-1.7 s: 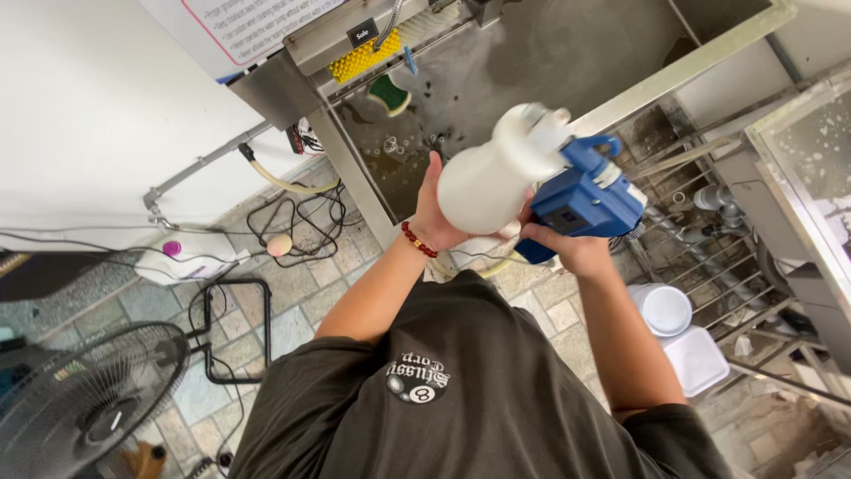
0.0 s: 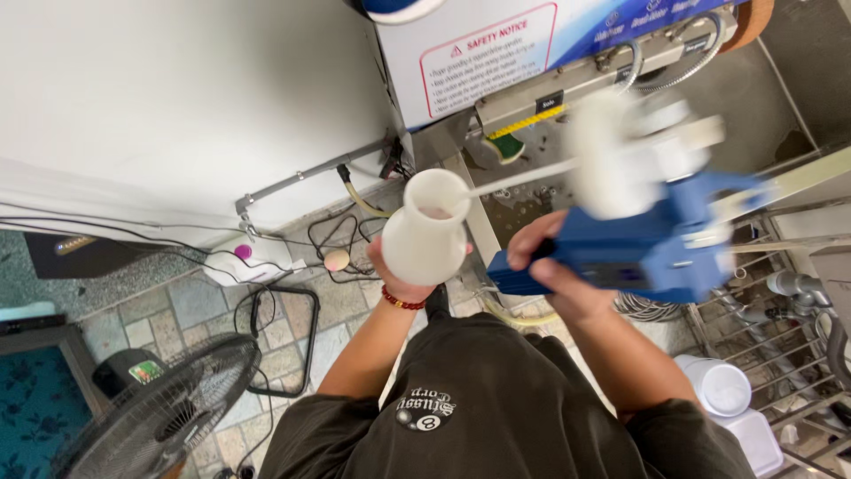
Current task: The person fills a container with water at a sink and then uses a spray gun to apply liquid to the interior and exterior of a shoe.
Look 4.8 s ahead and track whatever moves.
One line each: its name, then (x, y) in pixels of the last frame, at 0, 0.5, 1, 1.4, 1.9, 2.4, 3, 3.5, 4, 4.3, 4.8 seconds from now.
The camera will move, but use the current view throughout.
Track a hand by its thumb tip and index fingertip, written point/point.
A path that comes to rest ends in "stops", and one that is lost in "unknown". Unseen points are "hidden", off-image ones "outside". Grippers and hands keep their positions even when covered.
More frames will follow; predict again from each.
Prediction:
white plastic spray bottle container: (425, 237) (339, 258) (363, 256) (400, 234) (552, 244) outside outside outside outside outside outside
blue electric spray gun: (645, 242) (618, 62) outside outside outside hidden hidden hidden hidden hidden hidden
left hand: (369, 242)/(428, 199) (286, 263)/(336, 218) (312, 249)/(365, 218) (350, 225)/(406, 204) (533, 208)/(572, 215) (810, 460)/outside outside outside outside outside outside

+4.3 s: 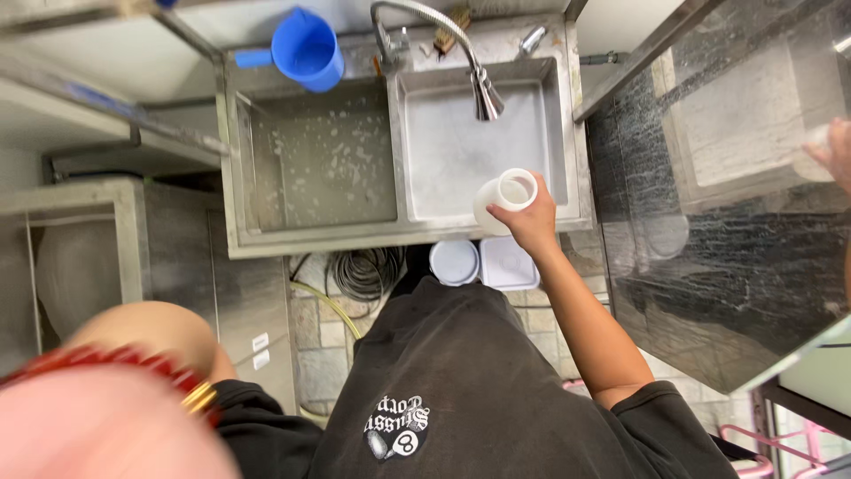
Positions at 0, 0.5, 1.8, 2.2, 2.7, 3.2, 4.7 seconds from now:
white plastic spray bottle container: (504, 201) (486, 143) (486, 141) (466, 157) (467, 155) (469, 155) (466, 169)
left hand: (265, 381)/(256, 389) (424, 79)/(416, 38) (480, 131)/(474, 105) (458, 149)/(457, 119) (392, 192)/(395, 181) (465, 146)/(459, 105) (394, 187)/(393, 179)
right hand: (490, 206)/(514, 177) (473, 147)/(501, 122) (469, 155)/(492, 132) (450, 171)/(469, 149) (451, 167)/(474, 145) stops

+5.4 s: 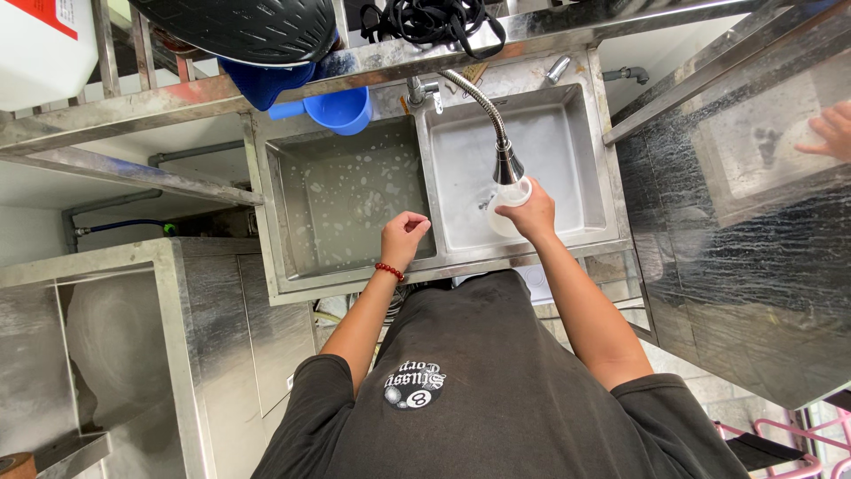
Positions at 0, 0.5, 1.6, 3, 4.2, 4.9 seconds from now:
left hand: (427, 222)/(424, 220) (424, 221)/(422, 221) (428, 219)/(424, 221) (432, 215)/(432, 215) (440, 141)/(430, 133) (434, 97)/(435, 97)

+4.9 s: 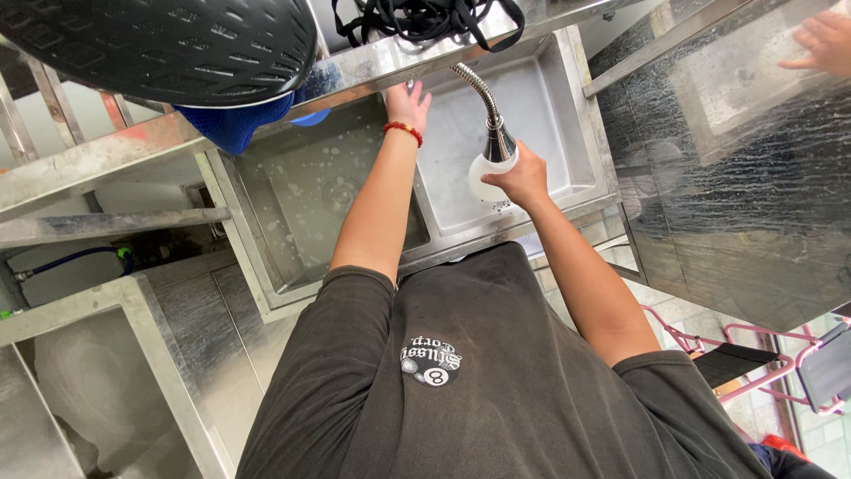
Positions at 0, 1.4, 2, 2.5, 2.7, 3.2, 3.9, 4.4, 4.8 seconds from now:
white plastic spray bottle container: (492, 174) outside outside outside outside outside outside outside outside
left hand: (400, 68)/(398, 66) (452, 478)/outside outside outside outside outside outside outside outside
right hand: (481, 178)/(498, 149) (435, 298)/(416, 278) outside outside outside outside outside outside outside

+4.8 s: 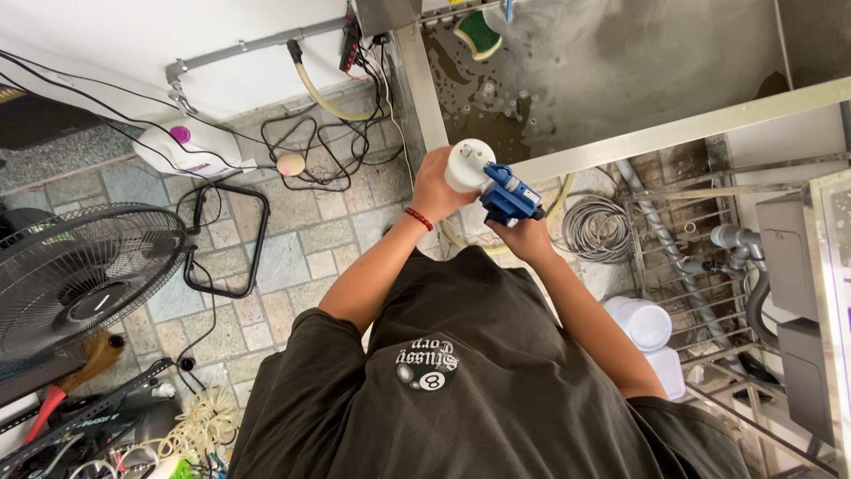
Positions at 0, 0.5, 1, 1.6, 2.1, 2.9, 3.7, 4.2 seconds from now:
blue electric spray gun: (511, 196) (503, 202) (502, 209) (491, 216) (494, 211) (500, 223) (501, 221) (509, 209)
left hand: (477, 192)/(462, 151) (456, 201)/(457, 142) (464, 196)/(469, 151) (477, 192)/(471, 148) (483, 190)/(480, 144) (462, 201)/(505, 163) (477, 205)/(491, 160) (473, 202)/(494, 144)
right hand: (489, 224)/(495, 205) (483, 221)/(487, 206) (480, 226)/(486, 213) (472, 233)/(481, 216) (473, 230)/(482, 212) (482, 238)/(491, 209) (474, 223)/(483, 206) (481, 225)/(489, 212)

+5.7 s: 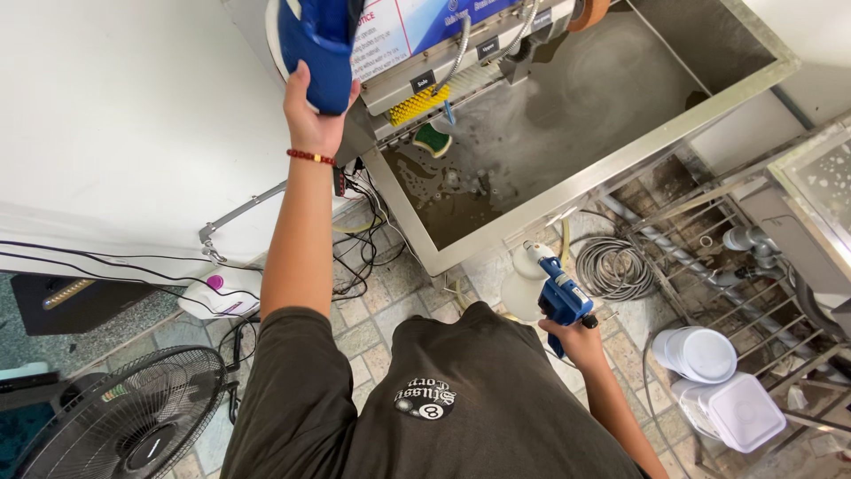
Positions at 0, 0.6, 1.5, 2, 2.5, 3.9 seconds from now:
white plastic spray bottle container: (525, 290) (548, 297) (587, 243) (594, 183) (591, 198) (602, 198)
blue electric spray gun: (564, 301) (584, 307) (651, 269) (652, 216) (649, 231) (635, 223)
blue sneaker with white stripes: (316, 47) (461, 105) (465, 179) (495, 247) (508, 237) (502, 253)
left hand: (291, 61)/(318, 43) (448, 148)/(461, 87) (433, 214)/(463, 207) (439, 237)/(469, 262) (417, 193)/(476, 206) (502, 251)/(505, 199)
right hand: (542, 323)/(547, 307) (566, 332)/(571, 321) (604, 283)/(612, 272) (608, 226)/(618, 212) (604, 238)/(609, 226) (576, 243)/(591, 233)

